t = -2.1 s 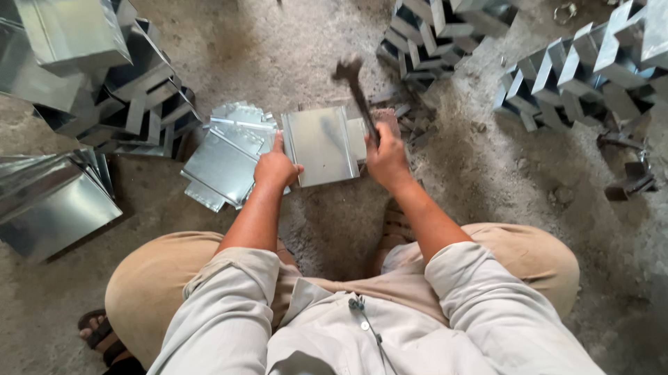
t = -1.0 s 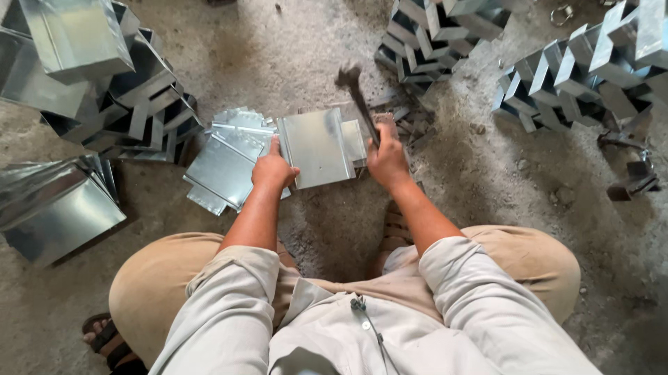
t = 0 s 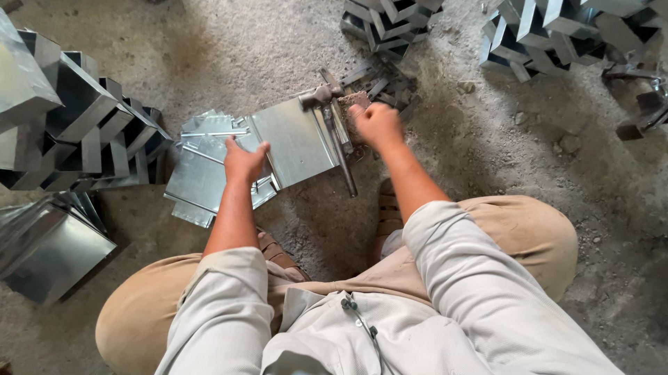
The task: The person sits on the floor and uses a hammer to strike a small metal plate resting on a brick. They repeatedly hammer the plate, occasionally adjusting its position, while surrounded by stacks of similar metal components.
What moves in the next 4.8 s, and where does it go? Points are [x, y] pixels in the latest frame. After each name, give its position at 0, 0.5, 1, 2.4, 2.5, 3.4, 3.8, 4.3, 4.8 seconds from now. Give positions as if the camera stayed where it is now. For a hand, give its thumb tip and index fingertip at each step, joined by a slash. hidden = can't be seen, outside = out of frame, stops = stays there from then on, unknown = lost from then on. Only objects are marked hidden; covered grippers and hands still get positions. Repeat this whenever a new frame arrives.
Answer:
ball-peen hammer: [333, 133] [333, 133] [333, 133] [333, 52] [352, 15] [376, 28] outside [359, 2] [338, 23]
tabbed sheet metal plate with hole: [295, 143] [298, 134] [292, 125] [285, 113] [288, 122] [295, 128] [296, 131] [290, 129] [289, 130]
red brick: [355, 108] [361, 102] [345, 79] [343, 105] stops
left hand: [266, 146]/[228, 137] [264, 126]/[265, 132] [258, 127]/[259, 130] [262, 134]/[243, 140] [265, 135]/[236, 137] [280, 149]/[235, 135] stops
right hand: [354, 108]/[367, 121] [366, 91]/[364, 92] [351, 72]/[356, 72] [353, 106]/[353, 90] [361, 83]/[368, 51] [353, 100]/[355, 97] [350, 93]/[357, 101] [354, 88]/[360, 97] [346, 96]/[357, 103]

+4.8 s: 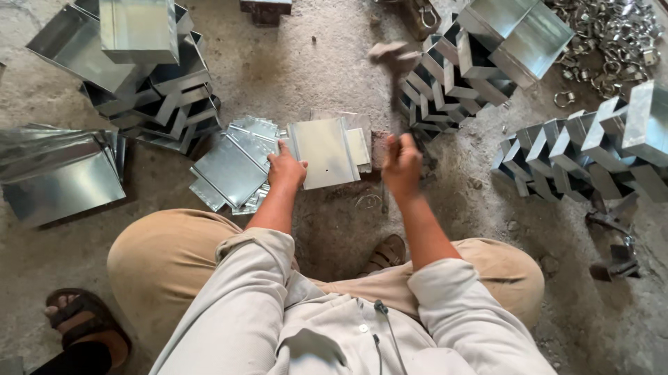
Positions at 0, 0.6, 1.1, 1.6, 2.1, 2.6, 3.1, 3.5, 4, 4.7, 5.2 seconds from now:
ball-peen hammer: [396, 92] [407, 80] [420, 87] [398, 99] [384, 116] [386, 124] [366, 137] [370, 145] [387, 140] [375, 136] [371, 147]
tabbed sheet metal plate with hole: [323, 152] [323, 152] [324, 150] [323, 149] [322, 146] [322, 145] [318, 143] stops
right hand: [389, 138]/[393, 149] [399, 137]/[400, 150] [401, 139]/[404, 152] [392, 149]/[397, 158] [383, 155]/[390, 163] [382, 157]/[389, 166] [371, 161]/[378, 163] [379, 170]/[385, 172] [384, 173]/[386, 170] [380, 168]/[385, 168] [379, 173]/[386, 177]

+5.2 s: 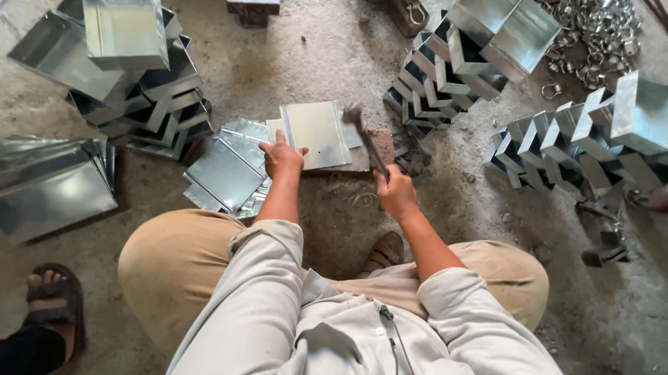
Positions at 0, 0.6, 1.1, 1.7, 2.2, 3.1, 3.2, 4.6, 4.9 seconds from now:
ball-peen hammer: [367, 142] [381, 117] [366, 132] [404, 119] [388, 131] [365, 173] [377, 147] [393, 113] [352, 129]
tabbed sheet metal plate with hole: [314, 135] [313, 132] [311, 134] [311, 131] [310, 132] [304, 131] [307, 126] [299, 132] [299, 133]
left hand: [306, 149]/[276, 129] [304, 147]/[275, 128] [301, 149]/[273, 132] [299, 144]/[272, 128] [298, 143]/[273, 129] [294, 139]/[272, 129] [295, 137]/[273, 124] [284, 150]/[239, 134] [282, 152]/[238, 133]
right hand: [378, 168]/[385, 171] [385, 162]/[391, 170] [376, 172]/[383, 177] [395, 166]/[400, 172] [386, 175]/[394, 181] [376, 197]/[382, 199] [379, 186]/[387, 191] [379, 147]/[381, 149] [357, 154]/[366, 163]

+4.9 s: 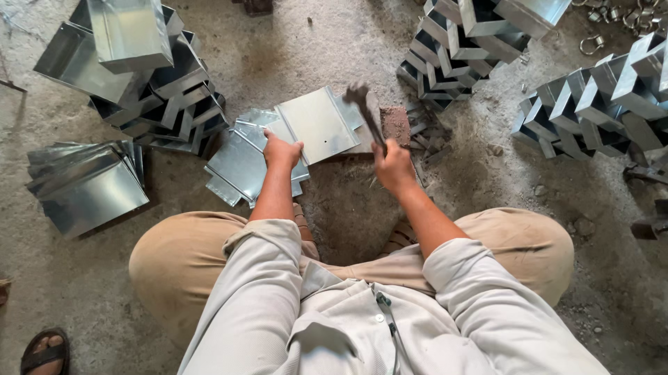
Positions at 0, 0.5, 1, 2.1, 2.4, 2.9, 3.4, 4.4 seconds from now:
ball-peen hammer: [367, 117] [356, 119] [359, 115] [385, 74] [384, 110] [371, 116] [360, 126] [370, 124]
tabbed sheet metal plate with hole: [317, 125] [321, 129] [319, 131] [314, 133] [313, 132] [313, 131] [311, 136] [307, 135]
left hand: [301, 145]/[259, 130] [302, 145]/[261, 126] [298, 148]/[260, 126] [294, 147]/[257, 122] [295, 145]/[254, 119] [291, 144]/[254, 117] [292, 148]/[252, 123] [291, 147]/[251, 128]
right hand: [373, 142]/[384, 150] [367, 145]/[375, 148] [365, 146]/[376, 152] [380, 117]/[385, 119] [379, 128]/[382, 127] [373, 137]/[378, 136] [369, 140]/[371, 138] [378, 147]/[384, 140]

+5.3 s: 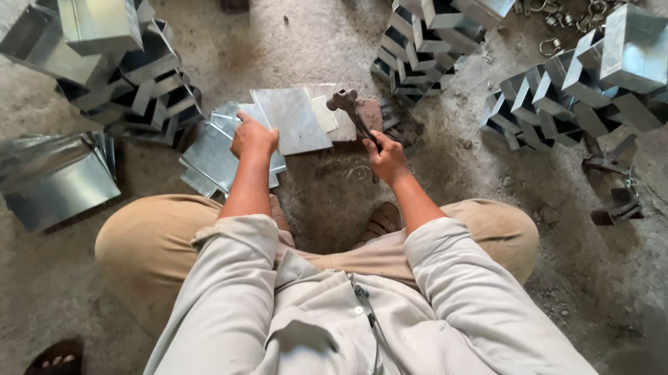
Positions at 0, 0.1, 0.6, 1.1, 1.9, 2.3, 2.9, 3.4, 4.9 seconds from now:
ball-peen hammer: [357, 120] [353, 137] [380, 130] [426, 102] [378, 127] [435, 129] [403, 121] [418, 121] [454, 105]
tabbed sheet metal plate with hole: [291, 120] [292, 121] [298, 110] [320, 121] [301, 120] [305, 119] [305, 121] [307, 124] [311, 136]
left hand: [276, 131]/[235, 114] [278, 131]/[235, 110] [276, 102]/[272, 107] [277, 143]/[264, 119] [280, 135]/[253, 134] [283, 133]/[254, 133] [283, 136]/[257, 136] [285, 139]/[259, 139] [287, 150]/[260, 149]
right hand: [367, 145]/[368, 138] [365, 149]/[367, 144] [374, 138]/[376, 153] [408, 108]/[409, 128] [369, 139]/[368, 144] [409, 146]/[401, 141] [382, 140]/[384, 137] [401, 135]/[396, 131] [425, 137]/[409, 124]

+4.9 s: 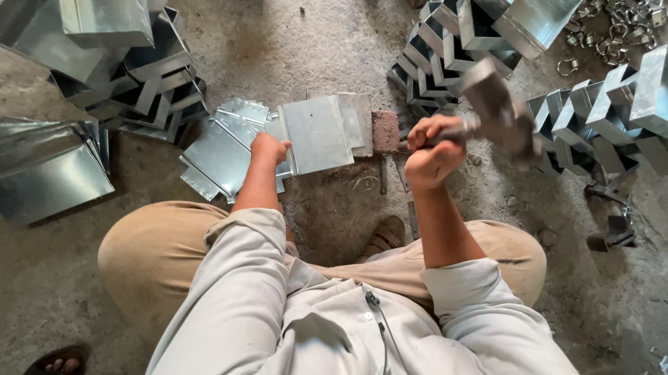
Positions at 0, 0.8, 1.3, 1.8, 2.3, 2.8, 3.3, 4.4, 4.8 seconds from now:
ball-peen hammer: [475, 125] [362, 127] [361, 133] [356, 130] [355, 128] [354, 124] [368, 113] [357, 117] [383, 137]
tabbed sheet metal plate with hole: [316, 134] [319, 137] [317, 141] [316, 137] [315, 137] [314, 138] [313, 140] [310, 141] [309, 118]
left hand: [290, 146]/[263, 142] [292, 146]/[264, 143] [291, 151]/[269, 149] [290, 147]/[269, 151] [289, 147]/[255, 136] [286, 149]/[252, 135] [286, 150]/[254, 140] [281, 151]/[250, 144] [278, 98]/[273, 105]
right hand: [443, 154]/[426, 138] [371, 143]/[374, 156] [364, 146]/[373, 158] [366, 144]/[374, 150] [362, 139]/[369, 143] [361, 146]/[368, 146] [366, 134]/[371, 132] [360, 141]/[369, 139] [373, 149]/[375, 161]

